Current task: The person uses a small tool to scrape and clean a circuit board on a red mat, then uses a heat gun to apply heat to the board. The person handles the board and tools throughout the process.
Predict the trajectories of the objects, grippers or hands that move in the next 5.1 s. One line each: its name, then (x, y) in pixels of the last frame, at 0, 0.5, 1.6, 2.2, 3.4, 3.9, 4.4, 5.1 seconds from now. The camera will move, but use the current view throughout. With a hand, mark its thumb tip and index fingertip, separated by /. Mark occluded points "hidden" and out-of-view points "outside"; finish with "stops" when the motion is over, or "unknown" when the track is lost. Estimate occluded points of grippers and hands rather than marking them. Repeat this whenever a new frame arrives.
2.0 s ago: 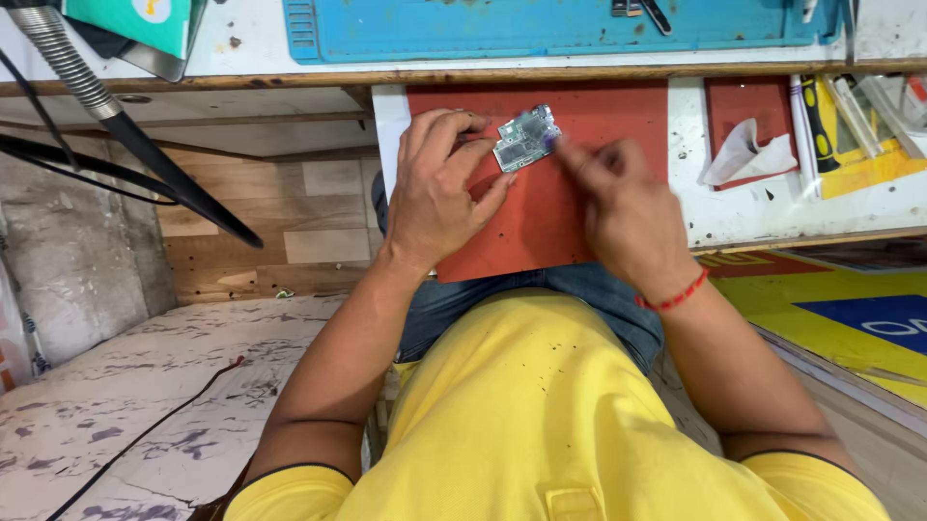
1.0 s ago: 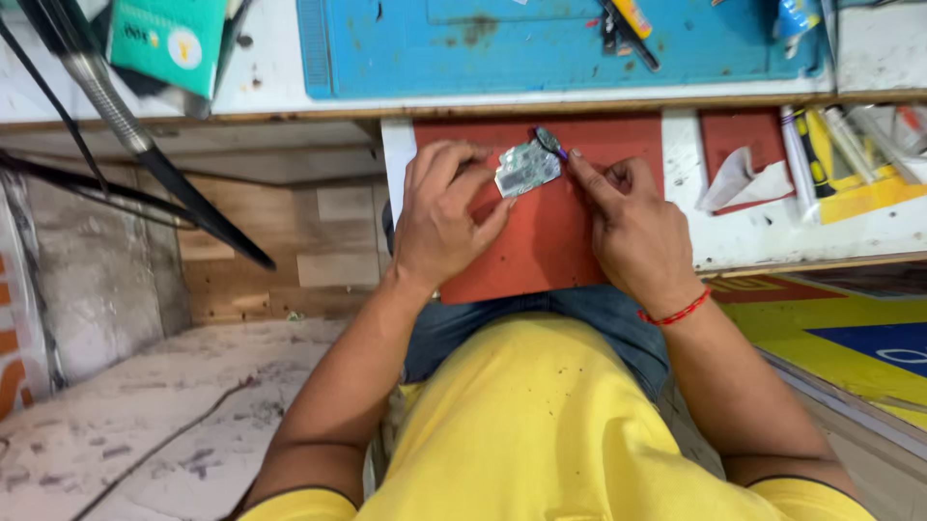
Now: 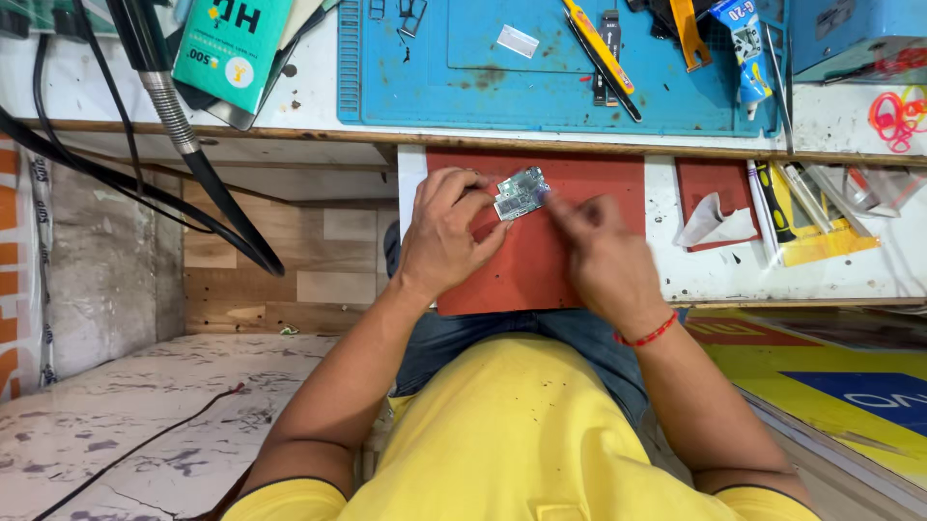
small green circuit board: (521, 192) (519, 195) (517, 200) (523, 197) (512, 213) stops
purple and teal toothbrush: (546, 197) (514, 220) (546, 190) (518, 222) (622, 255) stops
black heat gun with hose: (139, 32) (139, 32) (139, 32) (139, 32) (163, 97) (524, 267) (393, 309) (386, 305)
left hand: (502, 227)/(490, 202) (501, 229)/(492, 193) (504, 227)/(492, 200) (504, 226)/(484, 211) (190, 44)/(177, 54) (493, 351)/(459, 338) (435, 260)/(442, 239) (440, 259)/(439, 233)
right hand: (580, 241)/(552, 199) (570, 245)/(536, 211) (579, 237)/(551, 197) (568, 243)/(534, 206) (666, 249)/(693, 226) (550, 250)/(561, 228) (546, 242)/(570, 208) (521, 235)/(523, 193)

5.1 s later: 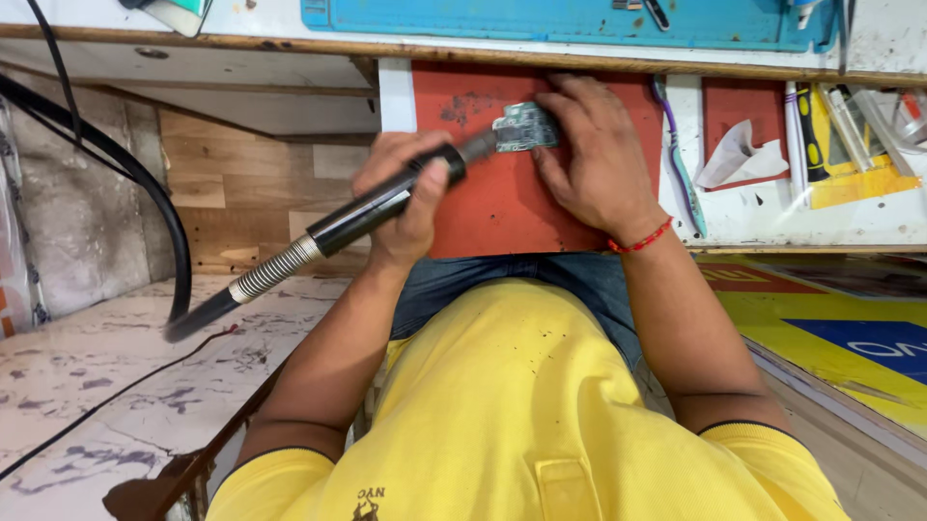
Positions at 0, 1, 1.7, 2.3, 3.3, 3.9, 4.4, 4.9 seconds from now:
small green circuit board: (526, 127) (542, 128) (546, 131) (541, 147) (535, 149) (543, 144) stops
black heat gun with hose: (382, 203) (416, 206) (413, 195) (428, 220) (405, 221) (412, 236) stops
left hand: (446, 170)/(444, 140) (483, 183)/(470, 139) (494, 182)/(471, 140) (487, 192)/(464, 158) (473, 196)/(452, 166) (477, 195)/(455, 165) (477, 204)/(459, 176) (484, 204)/(465, 173)
right hand: (539, 153)/(545, 98) (569, 151)/(574, 89) (575, 145)/(567, 86) (572, 169)/(539, 114) (567, 169)/(545, 118) (568, 164)/(541, 113) (565, 165)/(538, 112) (564, 165)/(534, 112)

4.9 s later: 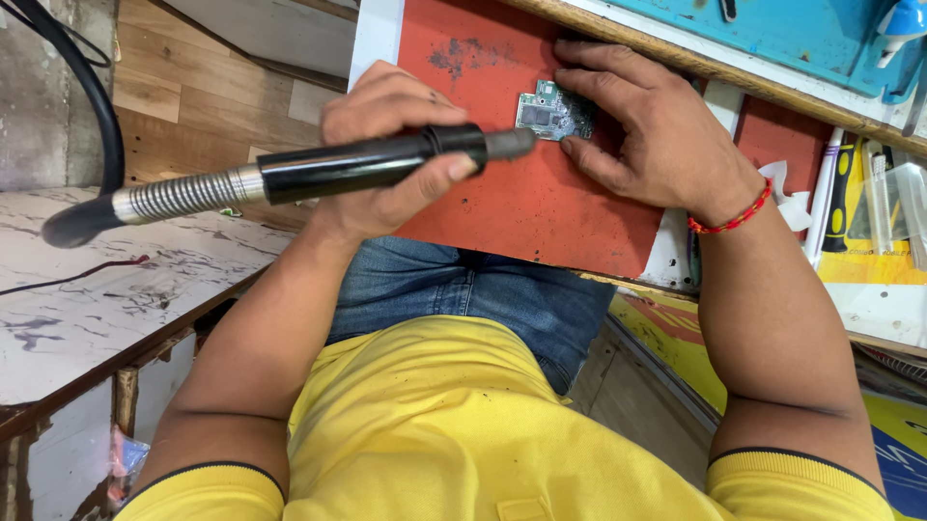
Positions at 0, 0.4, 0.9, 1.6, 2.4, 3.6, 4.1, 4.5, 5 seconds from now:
black heat gun with hose: (368, 164) (375, 177) (372, 173) (374, 159) (369, 170) (362, 139) (372, 155) (382, 152) (356, 148)
left hand: (471, 158)/(457, 116) (476, 177)/(460, 125) (466, 151)/(446, 106) (466, 146)/(447, 90) (474, 164)/(454, 100) (464, 139)/(448, 86) (479, 165)/(466, 112) (478, 154)/(456, 98) (458, 143)/(445, 112)
right hand: (572, 146)/(556, 71) (578, 151)/(554, 82) (575, 146)/(559, 73) (567, 140)/(553, 63) (577, 149)/(560, 69) (578, 146)/(565, 73) (581, 149)/(567, 74) (578, 147)/(564, 76) (580, 165)/(581, 98)

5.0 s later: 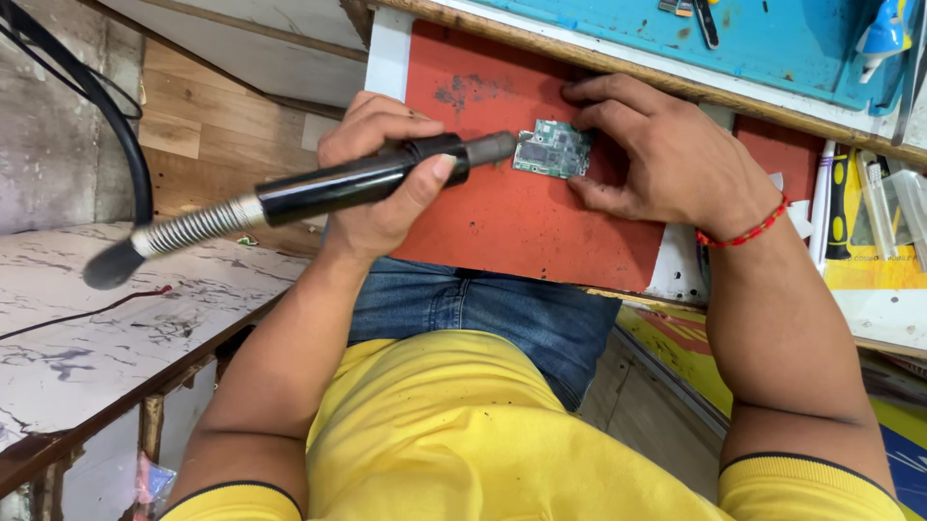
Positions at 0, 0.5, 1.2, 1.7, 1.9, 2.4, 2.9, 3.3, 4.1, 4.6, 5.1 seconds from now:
small green circuit board: (552, 151) (548, 153) (546, 152) (540, 150) (541, 155) (540, 155) (535, 147) (542, 152) (560, 143) stops
black heat gun with hose: (362, 181) (369, 196) (371, 197) (385, 195) (384, 185) (399, 187) (395, 187) (365, 175) (363, 210) (387, 209) (376, 191)
left hand: (457, 173)/(445, 143) (460, 188)/(448, 153) (466, 191)/(449, 151) (478, 196)/(461, 144) (486, 200)/(466, 146) (495, 208)/(475, 149) (485, 194)/(465, 139) (468, 180)/(454, 144) (457, 204)/(449, 163) (477, 197)/(460, 156) (469, 186)/(452, 145)
right hand: (577, 186)/(575, 124) (572, 187)/(562, 124) (572, 183)/(559, 120) (566, 185)/(558, 110) (577, 186)/(556, 116) (572, 182)/(557, 116) (569, 181)/(556, 115) (558, 188)/(549, 115) (577, 173)/(568, 108) (589, 168)/(577, 109) (578, 164)/(565, 105)

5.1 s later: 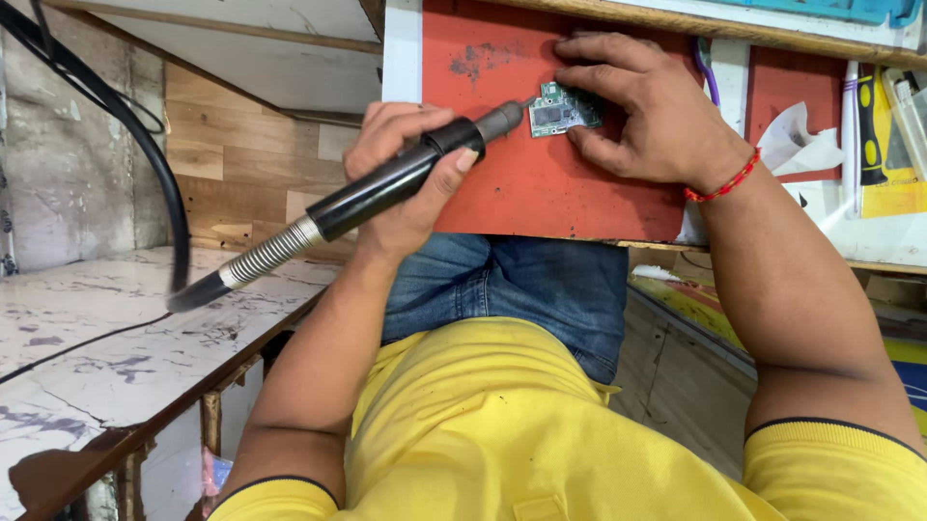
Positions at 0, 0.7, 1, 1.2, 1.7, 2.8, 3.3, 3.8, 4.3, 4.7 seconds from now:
black heat gun with hose: (391, 181) (395, 185) (396, 209) (394, 205) (405, 213) (388, 196) (405, 193) (396, 199) stops
left hand: (478, 164)/(457, 128) (486, 178)/(459, 139) (482, 189)/(455, 144) (486, 189)/(456, 142) (489, 186)/(462, 148) (472, 163)/(445, 135) (487, 176)/(455, 132) (480, 167)/(446, 124) (483, 175)/(451, 131) (485, 178)/(456, 134)

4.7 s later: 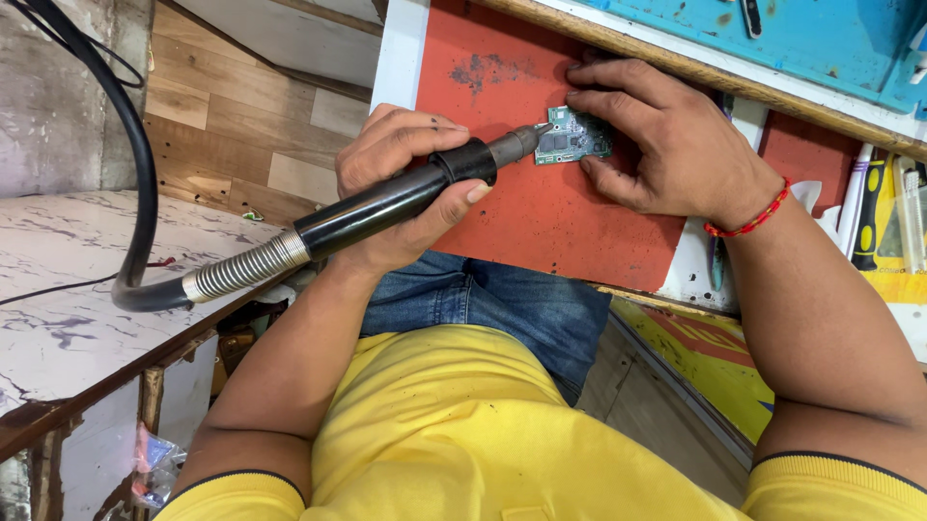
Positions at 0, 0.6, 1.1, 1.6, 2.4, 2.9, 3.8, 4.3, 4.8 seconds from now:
small green circuit board: (574, 136) (571, 137) (570, 128) (564, 121) (560, 121) (558, 135) (567, 125) (561, 125) (556, 124)
left hand: (486, 190)/(463, 138) (489, 197)/(466, 140) (483, 180)/(456, 124) (475, 181)/(447, 132) (490, 198)/(460, 138) (486, 224)/(468, 165) (477, 198)/(451, 149) (481, 210)/(461, 157) (483, 206)/(460, 154)
right hand: (593, 164)/(571, 99) (593, 165)/(568, 101) (585, 152)/(574, 83) (583, 151)/(565, 81) (589, 145)/(577, 95) (588, 157)/(573, 103) (597, 143)/(570, 84) (586, 153)/(568, 90) (584, 152)/(568, 84)

